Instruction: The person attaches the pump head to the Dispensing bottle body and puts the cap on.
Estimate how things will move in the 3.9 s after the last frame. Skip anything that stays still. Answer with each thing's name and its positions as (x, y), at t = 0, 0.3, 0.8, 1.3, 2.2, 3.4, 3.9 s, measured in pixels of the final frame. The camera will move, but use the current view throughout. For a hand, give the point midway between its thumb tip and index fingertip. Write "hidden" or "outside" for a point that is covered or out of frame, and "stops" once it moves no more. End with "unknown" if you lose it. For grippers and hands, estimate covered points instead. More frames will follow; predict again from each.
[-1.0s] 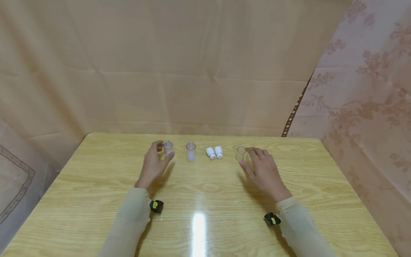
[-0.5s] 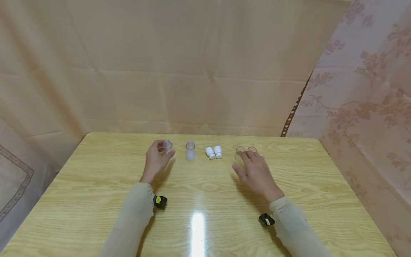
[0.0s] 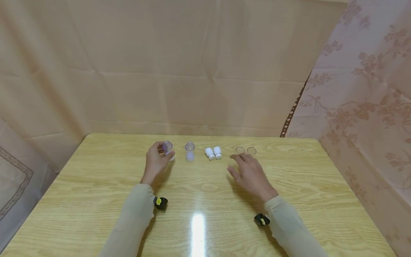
clear plastic bottle body: (168, 150) (169, 151) (174, 156) (181, 161) (189, 162) stops
white pump head: (209, 153) (209, 153) (209, 153) (209, 153) (205, 154) (221, 157) (224, 157)
left hand: (170, 148) (172, 149) (179, 155) (187, 159) (194, 160) stops
right hand: (230, 162) (224, 162) (216, 157) (211, 152) (207, 153) (219, 157) (222, 157)

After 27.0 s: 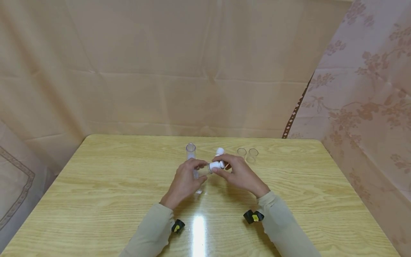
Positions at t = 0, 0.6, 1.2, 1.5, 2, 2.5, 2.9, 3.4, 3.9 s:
right hand: (212, 167) (213, 166) (213, 167) (213, 168) (214, 166) (214, 168) (213, 168) (215, 166) (229, 159)

